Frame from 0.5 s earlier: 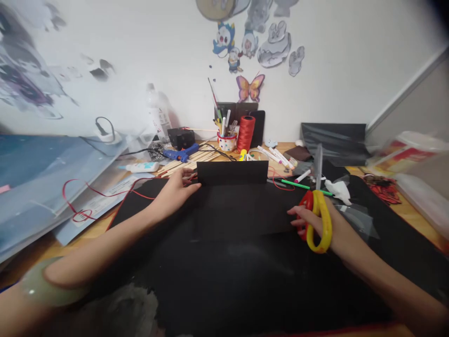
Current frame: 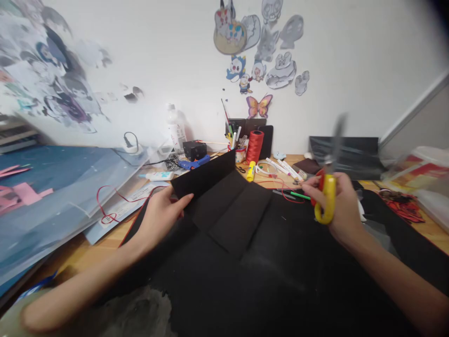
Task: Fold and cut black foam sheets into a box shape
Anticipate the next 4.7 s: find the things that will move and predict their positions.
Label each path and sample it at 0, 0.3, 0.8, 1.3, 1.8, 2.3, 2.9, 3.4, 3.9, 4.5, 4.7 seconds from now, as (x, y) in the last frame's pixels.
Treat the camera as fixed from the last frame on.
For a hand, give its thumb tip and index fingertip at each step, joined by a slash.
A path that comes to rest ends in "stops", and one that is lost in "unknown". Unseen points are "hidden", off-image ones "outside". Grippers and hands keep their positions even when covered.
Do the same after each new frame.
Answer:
black creased sheet: (226, 204) (211, 221) (208, 207) (205, 205) (206, 206) (208, 205) (208, 204) (207, 204) (207, 209) (222, 214) (226, 199)
scissors with red and yellow handles: (328, 178) (312, 179) (277, 174) (265, 183) (267, 197) (267, 217) (267, 220) (256, 186) (277, 157) (298, 190) (302, 191)
left hand: (196, 195)/(190, 196) (180, 223)/(164, 203) (233, 244)/(236, 221) (232, 245)/(234, 222) (231, 245)/(233, 222) (229, 239)/(234, 221) (229, 240)/(234, 222) (229, 241)/(234, 222) (227, 241)/(234, 223) (226, 244)/(215, 201) (223, 252)/(249, 229)
right hand: (304, 185)/(318, 179) (282, 192)/(287, 194) (259, 189)/(261, 188) (249, 197)/(252, 198) (247, 214)/(249, 219) (242, 236)/(245, 244) (245, 242)/(248, 247) (248, 208)/(248, 208) (269, 173)/(272, 169) (302, 195)/(310, 192) (315, 191)/(313, 174)

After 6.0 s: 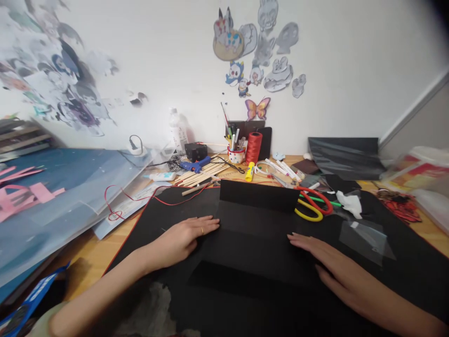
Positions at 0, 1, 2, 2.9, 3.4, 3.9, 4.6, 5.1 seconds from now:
black creased sheet: (253, 234) (251, 218) (260, 216) (245, 216) (236, 216) (245, 218) (255, 212) (255, 214)
scissors with red and yellow handles: (303, 197) (303, 197) (299, 191) (341, 195) (277, 215) (320, 219) (375, 219) (339, 218)
left hand: (192, 235)/(221, 225) (237, 244)/(253, 239) (205, 220)/(229, 216) (217, 234)/(236, 231) (213, 233)/(234, 229) (213, 232)/(234, 229) (228, 188)/(233, 179) (243, 198)/(240, 188)
right hand: (319, 268)/(292, 244) (273, 247)/(256, 238) (307, 207)/(305, 198) (305, 207)/(309, 209) (261, 234)/(263, 232) (295, 237)/(300, 234) (331, 232)/(339, 233) (307, 232)/(307, 231)

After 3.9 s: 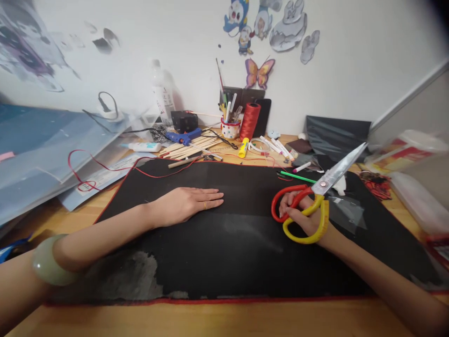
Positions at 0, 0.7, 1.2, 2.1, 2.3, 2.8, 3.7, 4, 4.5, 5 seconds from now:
black creased sheet: (237, 192) (247, 186) (246, 189) (220, 209) (219, 210) (216, 209) (226, 214) (228, 212) (220, 210) (247, 193)
scissors with red and yellow handles: (316, 192) (370, 191) (336, 190) (301, 156) (270, 153) (246, 148) (293, 204) (314, 235) (292, 175) (308, 182)
left hand: (202, 205)/(225, 203) (221, 160)/(226, 151) (236, 173)/(233, 163) (190, 173)/(178, 180) (230, 189)/(234, 179) (222, 205)/(235, 182) (222, 208)/(234, 187) (222, 209)/(235, 186) (178, 176)/(180, 173) (219, 184)/(219, 179)
right hand: (285, 210)/(290, 207) (320, 205)/(327, 207) (298, 206)/(298, 205) (266, 172)/(270, 173) (248, 172)/(252, 170) (235, 170)/(236, 168) (264, 221)/(268, 225) (291, 254)/(293, 260) (282, 201)/(291, 179) (285, 183)/(275, 175)

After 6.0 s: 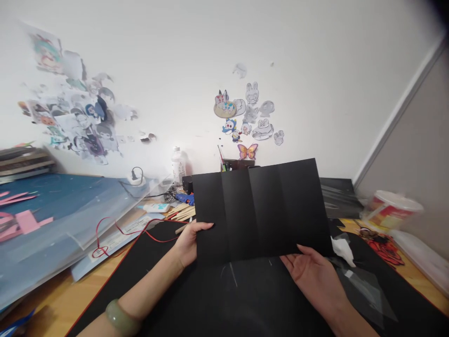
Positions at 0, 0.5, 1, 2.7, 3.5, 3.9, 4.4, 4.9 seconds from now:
black creased sheet: (258, 212) (253, 213) (249, 243) (236, 277) (254, 282) (240, 294) stops
right hand: (294, 244)/(295, 242) (300, 239)/(295, 234) (306, 235)/(310, 214) (304, 252)/(294, 227) outside/(284, 332) outside/(289, 329) outside/(292, 325) outside/(292, 326)

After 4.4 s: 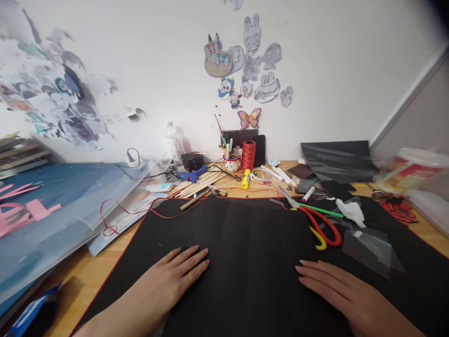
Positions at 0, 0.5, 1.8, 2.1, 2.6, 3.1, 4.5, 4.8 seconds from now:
black creased sheet: (251, 257) (249, 257) (243, 251) (244, 252) (243, 241) (246, 234) (243, 231) (243, 227)
left hand: (180, 278)/(213, 264) (173, 283)/(214, 261) (160, 282)/(209, 266) (153, 291)/(208, 267) (174, 269)/(210, 247) (188, 252)/(211, 239) (220, 206)/(214, 198) (240, 220)/(224, 202)
right hand: (350, 300)/(299, 281) (355, 304)/(300, 283) (320, 299)/(288, 269) (320, 300)/(291, 272) (326, 272)/(280, 249) (327, 261)/(283, 240) (268, 223)/(264, 203) (247, 231)/(250, 211)

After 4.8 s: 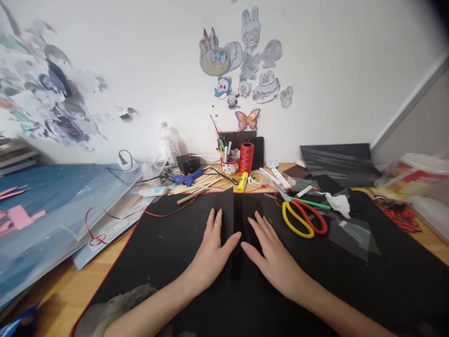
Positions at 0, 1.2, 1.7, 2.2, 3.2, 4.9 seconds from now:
black creased sheet: (240, 236) (257, 226) (254, 216) (251, 214) (253, 214) (253, 237)
left hand: (237, 231)/(220, 210) (202, 210)/(202, 202) (198, 211)/(209, 197) (199, 212)/(212, 199) (237, 223)/(231, 196) (220, 211)/(224, 218)
right hand: (244, 243)/(247, 220) (311, 202)/(302, 198) (311, 210)/(307, 211) (308, 213)/(300, 214) (274, 228)/(283, 195) (290, 232)/(284, 224)

